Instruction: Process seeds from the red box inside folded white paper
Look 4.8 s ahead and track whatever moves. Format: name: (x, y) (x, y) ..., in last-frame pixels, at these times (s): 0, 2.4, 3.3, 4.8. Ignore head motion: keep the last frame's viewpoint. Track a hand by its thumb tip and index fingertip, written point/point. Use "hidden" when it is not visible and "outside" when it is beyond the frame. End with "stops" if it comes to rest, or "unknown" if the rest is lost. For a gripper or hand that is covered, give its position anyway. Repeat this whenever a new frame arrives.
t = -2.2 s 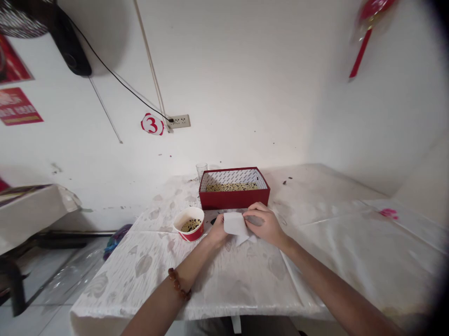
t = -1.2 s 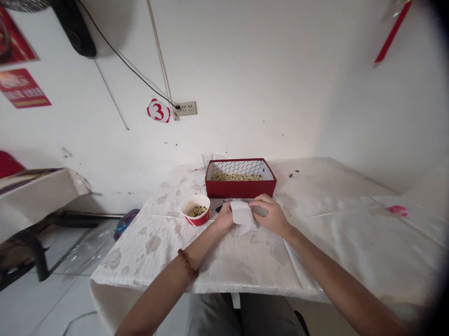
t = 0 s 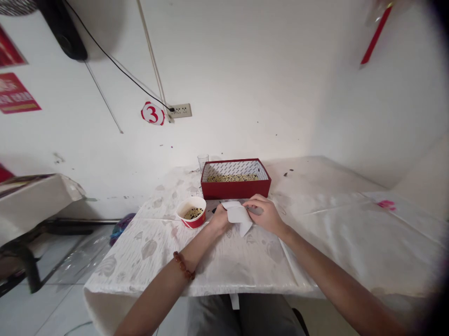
right hand: (248, 207)/(243, 207) (247, 207)/(244, 206) (248, 207)/(244, 206) (210, 181)/(207, 183)

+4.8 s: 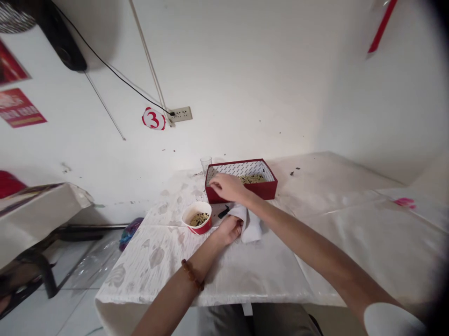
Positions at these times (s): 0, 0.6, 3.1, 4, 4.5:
right hand: (214, 185)/(211, 187) (246, 183)/(248, 179) (256, 209)/(251, 208) stops

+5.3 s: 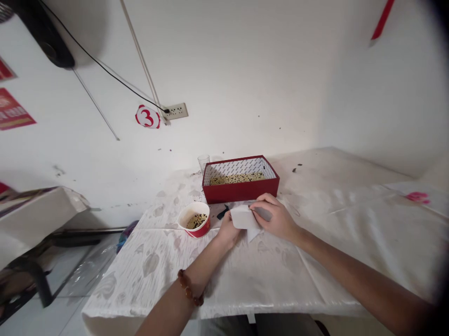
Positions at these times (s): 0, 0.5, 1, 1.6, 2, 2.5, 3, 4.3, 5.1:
left hand: (252, 217)/(242, 211) (254, 216)/(252, 210) (253, 218)/(250, 212) (254, 217)/(249, 214) (253, 216)/(249, 213) (254, 216)/(250, 212) (252, 215)/(243, 211) unknown

